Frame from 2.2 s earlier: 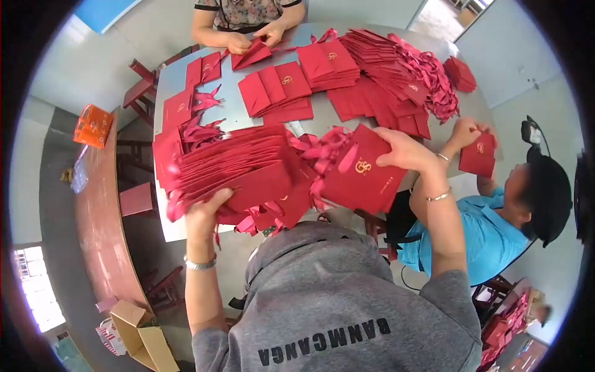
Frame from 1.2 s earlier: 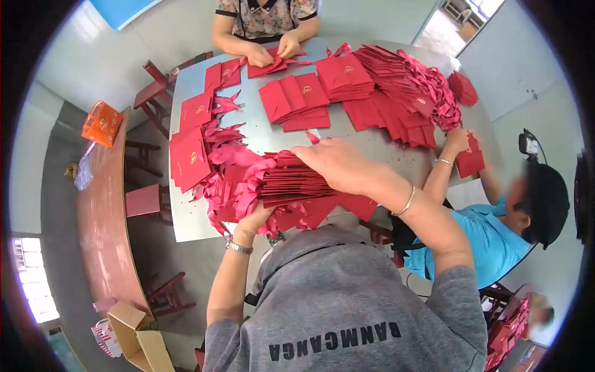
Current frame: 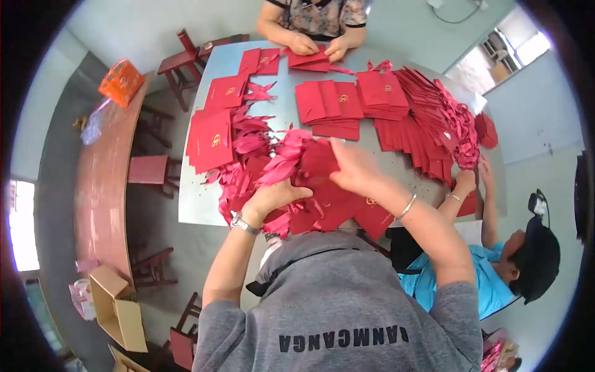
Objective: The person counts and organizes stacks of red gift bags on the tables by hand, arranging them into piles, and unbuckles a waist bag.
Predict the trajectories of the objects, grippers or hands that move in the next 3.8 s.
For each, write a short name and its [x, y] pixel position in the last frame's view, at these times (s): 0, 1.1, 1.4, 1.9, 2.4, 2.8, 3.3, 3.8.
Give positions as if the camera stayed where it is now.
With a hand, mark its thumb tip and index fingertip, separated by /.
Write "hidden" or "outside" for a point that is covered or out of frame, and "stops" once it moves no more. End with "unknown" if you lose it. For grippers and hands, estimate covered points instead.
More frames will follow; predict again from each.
stack of red gift bags: [309, 167] [376, 128] [305, 134] [175, 207] [175, 204] [164, 192] [170, 189] [180, 196]
left hand: [307, 190]/[305, 168] [306, 205]/[315, 179] [271, 232]/[267, 213] [143, 214]/[145, 201] [152, 188]/[169, 175] [154, 206]/[153, 176] [181, 217]/[152, 178] [183, 226]/[164, 182]
right hand: [336, 173]/[337, 141] [389, 143]/[397, 119] [325, 160]/[330, 127] [201, 213]/[175, 181] [195, 204]/[178, 179] [189, 200]/[166, 172] [192, 196]/[177, 172] [198, 151]/[208, 138]

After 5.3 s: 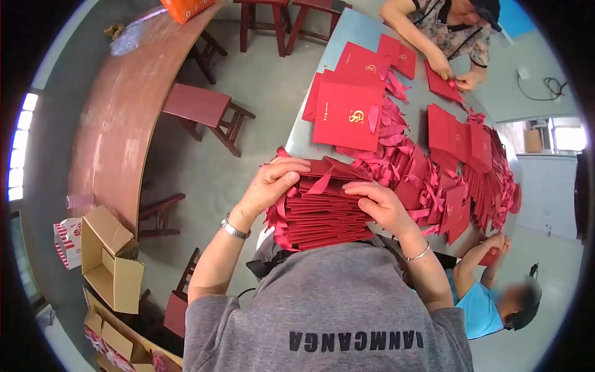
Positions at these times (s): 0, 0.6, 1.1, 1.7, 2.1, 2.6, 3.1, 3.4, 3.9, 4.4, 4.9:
stack of red gift bags: [321, 205] [319, 197] [320, 196] [314, 194] [315, 192] [322, 193] [323, 200] [322, 196] stops
left hand: [300, 177]/[308, 170] [294, 162]/[296, 150] [306, 171]/[303, 164] [281, 175]/[280, 166] [268, 173]/[265, 166] [286, 151]/[303, 139] [283, 156]/[300, 168] [272, 156]/[290, 151] [279, 153]/[295, 153] [282, 162]/[294, 166] [273, 184]/[290, 169]
right hand: [358, 203]/[349, 192] [356, 189]/[353, 164] [354, 190]/[347, 168] [355, 185]/[347, 166] [353, 187]/[344, 168] [365, 183]/[351, 156] [384, 167]/[351, 148] [387, 167]/[363, 153] [367, 186]/[352, 187] [362, 181]/[349, 181] [362, 190]/[349, 171]

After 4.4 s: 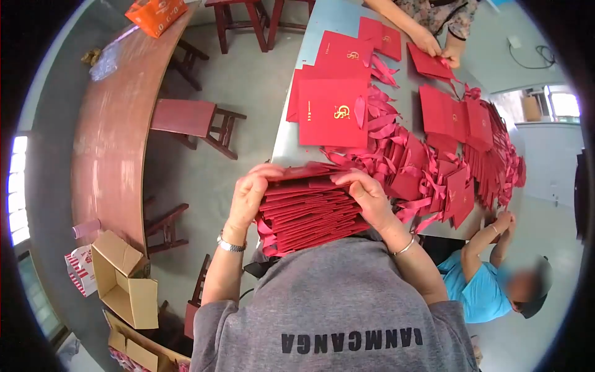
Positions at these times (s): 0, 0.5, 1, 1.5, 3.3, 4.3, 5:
stack of red gift bags: [309, 208] [308, 206] [312, 210] [309, 215] [308, 250] [292, 255] [296, 242]
left hand: [265, 177]/[280, 176] [259, 202]/[277, 179] [252, 193]/[270, 174] [256, 192]/[275, 178] unknown
right hand: [352, 186]/[340, 185] [353, 195]/[338, 174] [377, 193]/[339, 170] [346, 244]/[334, 190] [347, 249]/[326, 189] [325, 257]/[317, 240] [318, 257]/[323, 225]

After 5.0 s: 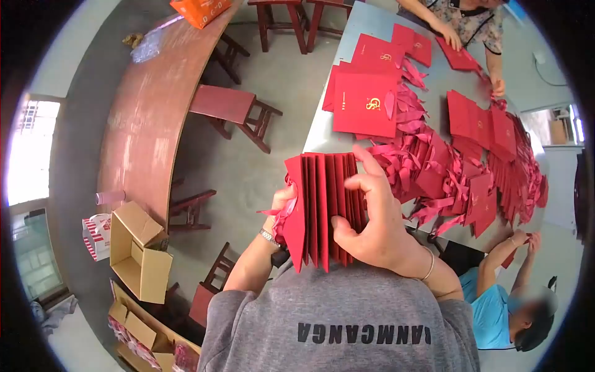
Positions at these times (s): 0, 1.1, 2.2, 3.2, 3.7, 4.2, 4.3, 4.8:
stack of red gift bags: [321, 209] [338, 159] [391, 330] outside outside outside outside outside
left hand: [293, 181]/[321, 178] [317, 193]/[308, 138] [382, 331]/[400, 308] outside outside outside outside outside
right hand: [341, 218]/[350, 180] [355, 186]/[383, 137] [386, 341]/[408, 331] outside outside outside outside outside

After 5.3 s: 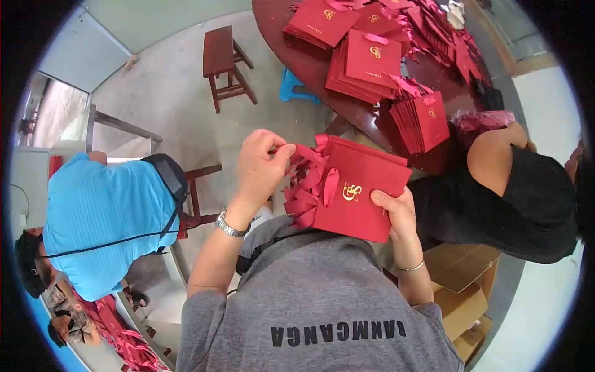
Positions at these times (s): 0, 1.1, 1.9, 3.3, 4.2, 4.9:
stack of red gift bags: [355, 189] [318, 170] [289, 146] [292, 154] [287, 148] [372, 35]
left hand: [286, 149]/[280, 145] [285, 158]/[283, 133] [271, 149]/[265, 142] [277, 164]/[275, 158] [264, 155]/[274, 143] [305, 66]/[300, 36]
right hand: [374, 192]/[374, 173] [361, 176]/[346, 170] [334, 165]/[322, 157] [340, 162]/[323, 156] [325, 161]/[332, 147] [399, 78]/[405, 69]

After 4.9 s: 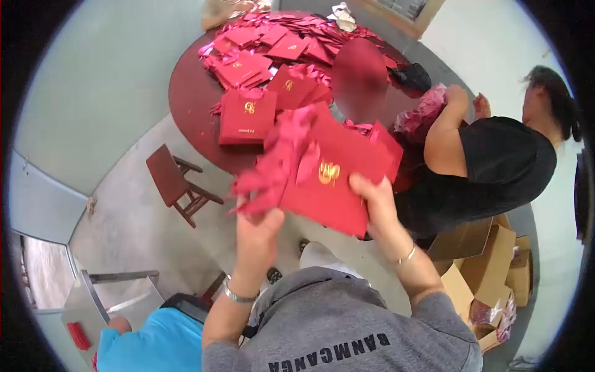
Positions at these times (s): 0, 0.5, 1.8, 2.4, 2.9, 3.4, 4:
stack of red gift bags: [325, 169] [368, 69] [370, 99] hidden hidden hidden hidden
left hand: [280, 213]/[255, 175] [276, 176]/[267, 161] [287, 284]/[280, 271] outside outside outside outside
right hand: [355, 175]/[352, 153] [371, 82]/[369, 82] [281, 222]/[283, 203] [299, 359]/[292, 356] outside outside outside

